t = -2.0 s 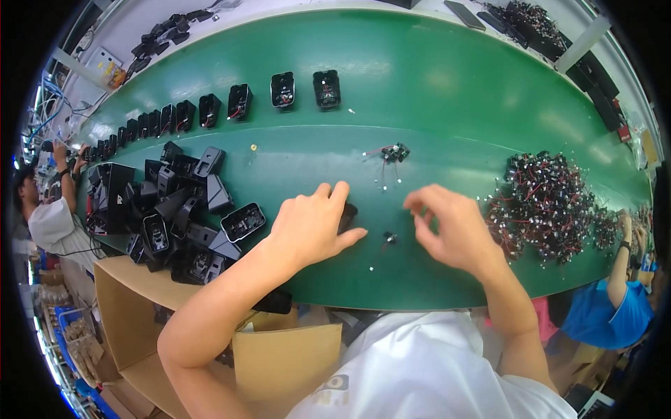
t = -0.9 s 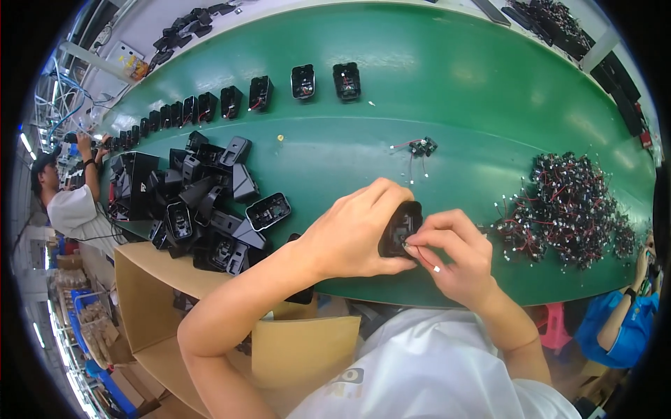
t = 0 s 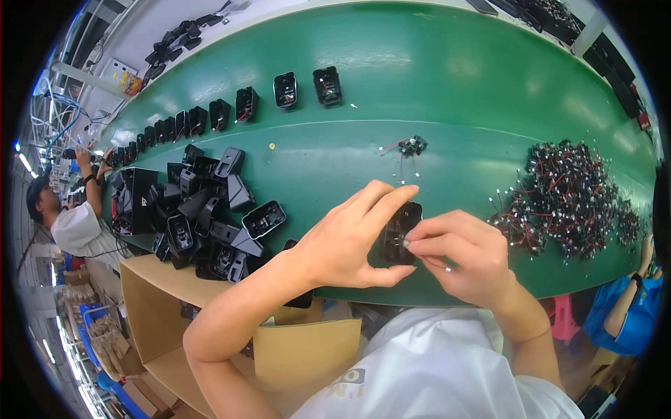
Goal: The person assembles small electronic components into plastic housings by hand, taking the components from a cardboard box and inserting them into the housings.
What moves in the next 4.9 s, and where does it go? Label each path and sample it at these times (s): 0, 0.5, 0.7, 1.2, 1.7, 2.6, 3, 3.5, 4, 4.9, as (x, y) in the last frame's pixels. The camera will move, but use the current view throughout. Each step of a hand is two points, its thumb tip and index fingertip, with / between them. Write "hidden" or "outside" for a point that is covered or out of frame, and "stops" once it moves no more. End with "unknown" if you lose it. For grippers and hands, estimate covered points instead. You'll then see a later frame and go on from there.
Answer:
black plastic housing: (401, 233) (408, 249) (404, 246) (414, 244) (402, 233) (337, 83) (324, 88) stops
black plastic housing: (264, 219) (264, 219) (264, 219) (264, 219) (264, 219) hidden hidden (372, 207) (406, 225) (399, 241)
small circuit board with wires: (405, 243) (406, 262) (400, 257) (408, 258) hidden hidden hidden hidden hidden hidden
small circuit board with wires: (417, 145) (417, 145) (417, 145) (417, 145) (417, 145) (417, 145) (431, 144) (450, 145) (437, 202) (412, 256)
left hand: (402, 265)/(417, 186) (407, 287)/(427, 206) (400, 284)/(417, 204) (414, 269)/(421, 195) (422, 256)/(406, 161) (306, 231)/(268, 186) (281, 227)/(273, 202) (372, 226)/(367, 189) (402, 250)/(404, 199) (393, 276)/(417, 214)
right hand: (423, 251)/(420, 247) (433, 286)/(424, 271) (421, 267)/(414, 257) (426, 262)/(420, 250) (424, 241)/(421, 214) (342, 100)/(340, 84) (413, 143)/(403, 123) (454, 152)/(437, 130) (447, 214)/(448, 202) (427, 261)/(425, 259)

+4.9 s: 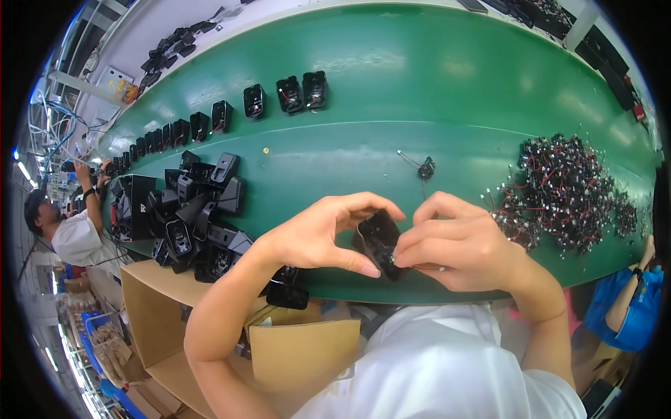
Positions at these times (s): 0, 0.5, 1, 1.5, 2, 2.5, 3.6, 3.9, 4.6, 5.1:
black plastic housing: (382, 243) (392, 235) (389, 207) (338, 94) (319, 95) stops
black plastic housing: (283, 262) (283, 262) (283, 262) (283, 262) (286, 273) (276, 281) (310, 217) (322, 196) (455, 119) (421, 239)
black plastic housing: (287, 295) (287, 295) (287, 295) (287, 295) (287, 295) (287, 295) (294, 272) (295, 242) stops
small circuit board with wires: (426, 169) (426, 169) (426, 169) (426, 169) (426, 169) (436, 170) (407, 226) (397, 243) (472, 224) (454, 227)
left hand: (377, 277)/(401, 215) (392, 262)/(411, 195) (389, 188)/(385, 160) (315, 200)/(278, 178) (312, 267)/(282, 240) (295, 265)/(295, 231) (304, 211)/(290, 182) (341, 179)/(316, 162) (479, 133)/(441, 93) (427, 240)/(413, 202)
right hand: (412, 262)/(407, 260) (415, 273)/(410, 229) (412, 218)/(411, 188) (344, 103)/(331, 77) (376, 118)/(358, 97) (440, 178)/(435, 157) (334, 291)/(308, 278) (393, 258)/(384, 236) (472, 230)/(471, 220) (462, 246)/(464, 235)

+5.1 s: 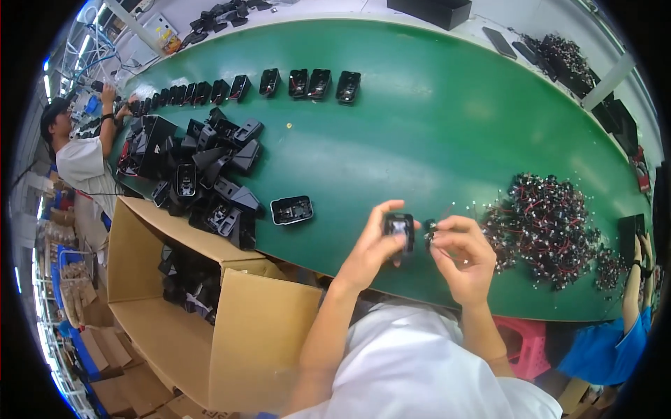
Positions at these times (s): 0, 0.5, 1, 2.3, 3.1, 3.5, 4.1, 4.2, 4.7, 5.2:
black plastic housing: (398, 233) (373, 241) (372, 244) (376, 196) (350, 86) stops
black plastic housing: (291, 211) (291, 211) (291, 211) (291, 211) (303, 224) (324, 222) (379, 236) (381, 235) (385, 244) (391, 239)
small circuit board with wires: (430, 228) (406, 254) (391, 274) hidden hidden hidden hidden hidden hidden hidden
small circuit board with wires: (428, 226) (428, 226) (428, 226) (428, 226) (428, 226) (422, 224) (391, 249) (391, 248) (387, 259) (394, 257)
left hand: (404, 236)/(399, 204) (377, 253)/(391, 227) (338, 298)/(391, 246) (376, 220)/(369, 196) (316, 218)/(305, 193) (342, 228)/(321, 191) (395, 262)/(371, 201) (397, 266)/(373, 202) (398, 282)/(381, 222) (412, 283)/(394, 215)
right hand: (434, 249)/(437, 238) (416, 261)/(418, 257) (403, 278)/(401, 277) (396, 238)/(401, 212) (452, 222)/(445, 209) (432, 235)/(432, 223) (401, 261)/(399, 251) (400, 261)/(399, 251) (398, 271)/(398, 260) (402, 270)/(396, 258)

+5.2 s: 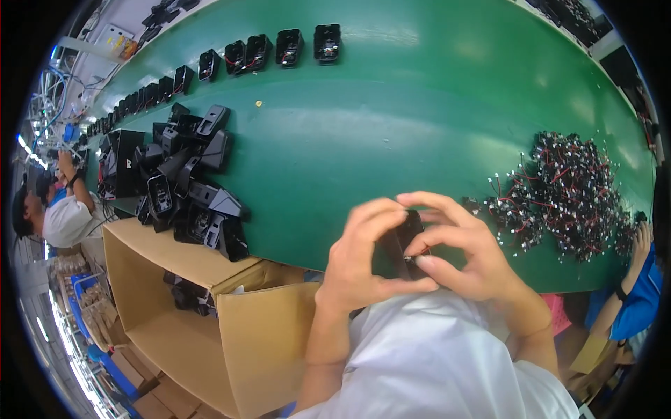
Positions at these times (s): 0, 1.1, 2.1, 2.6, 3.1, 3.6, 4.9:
black plastic housing: (407, 244) (368, 38) (329, 39) stops
black plastic housing: hidden (242, 220) (360, 193) (390, 218) (432, 236) (438, 251) (433, 245)
small circuit board with wires: hidden hidden (494, 204) (464, 203) (438, 207) (441, 211) (427, 257)
small circuit board with wires: hidden hidden (479, 187) (462, 172) stops
left hand: (433, 280)/(407, 204) (312, 193)/(288, 173) (369, 217)/(362, 201) (405, 232)/(375, 179) (443, 263)/(439, 219) (444, 274)/(444, 216) (442, 292)/(430, 202)
right hand: (422, 268)/(413, 254) (366, 62)/(377, 47) (477, 199)/(472, 182) (466, 216)/(468, 207) (448, 213)/(449, 207) (455, 218)/(457, 208) (449, 278)/(451, 248)

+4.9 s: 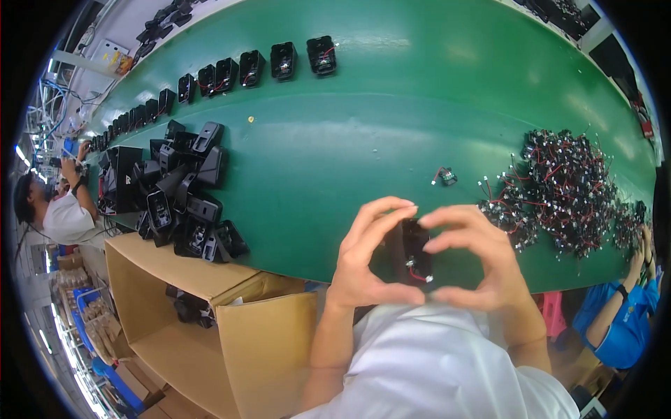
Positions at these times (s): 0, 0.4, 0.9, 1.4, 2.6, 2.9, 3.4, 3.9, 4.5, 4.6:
black plastic housing: (410, 251) (413, 257) (392, 261) (368, 43) (338, 47) stops
black plastic housing: (212, 168) (212, 168) (212, 168) (212, 168) (367, 184) (408, 213) (410, 233) (402, 261) stops
small circuit board with wires: (448, 176) (448, 176) (448, 176) (448, 176) (438, 195) (435, 225) (416, 249) (416, 275) (407, 268) (409, 268)
left hand: (430, 296)/(413, 209) (454, 277)/(424, 201) (404, 256)/(397, 207) (263, 173)/(229, 161) (365, 209)/(361, 195) (420, 251)/(410, 224) (418, 258)/(414, 234) (385, 265)/(410, 227) (383, 256)/(416, 230) (389, 251)/(419, 228)
right hand: (435, 283)/(435, 253) (436, 294)/(431, 257) (460, 266)/(412, 232) (378, 65)/(379, 49) (448, 197)/(448, 190) (434, 236)/(438, 228) (426, 246)/(431, 238) (422, 278)/(432, 272) (413, 269)/(420, 263) (414, 271)/(422, 265)

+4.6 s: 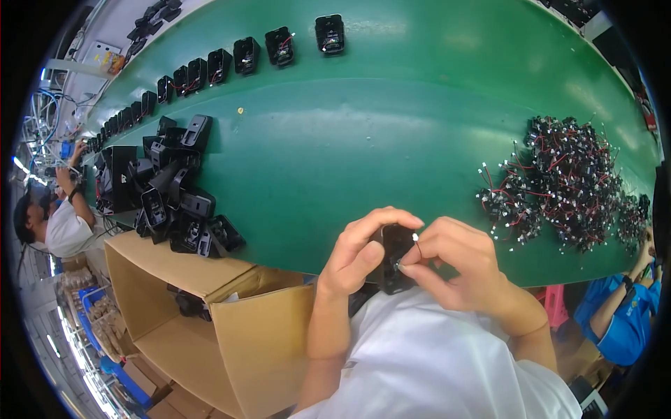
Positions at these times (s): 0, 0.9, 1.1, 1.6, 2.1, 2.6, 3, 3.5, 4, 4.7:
black plastic housing: (395, 259) (389, 242) (382, 251) (386, 232) (370, 29) (359, 24) stops
black plastic housing: (228, 233) (228, 233) (228, 233) (228, 233) (282, 219) (360, 201) (417, 225) (412, 228) (424, 244) (414, 250)
small circuit board with wires: hidden hidden hidden hidden hidden hidden (479, 182) (455, 190) (444, 213) (418, 264)
small circuit board with wires: hidden hidden hidden hidden hidden hidden (467, 187) (419, 199) (408, 155) (408, 155)
left hand: (378, 248)/(412, 221) (391, 203)/(374, 184) (373, 202)/(363, 187) (260, 221)/(224, 212) (293, 211)/(267, 191) (376, 204)/(348, 174) (419, 220)/(415, 209) (425, 205)/(412, 203) (433, 217)/(433, 208) (400, 193)/(424, 207)
right hand: (407, 266)/(414, 261) (402, 281)/(400, 245) (403, 276)/(394, 240) (434, 256)/(423, 220) (386, 51)/(387, 35) (499, 186)/(507, 176) (483, 180)/(492, 176) (469, 184)/(473, 181) (452, 225)/(454, 207) (428, 269)/(429, 259)

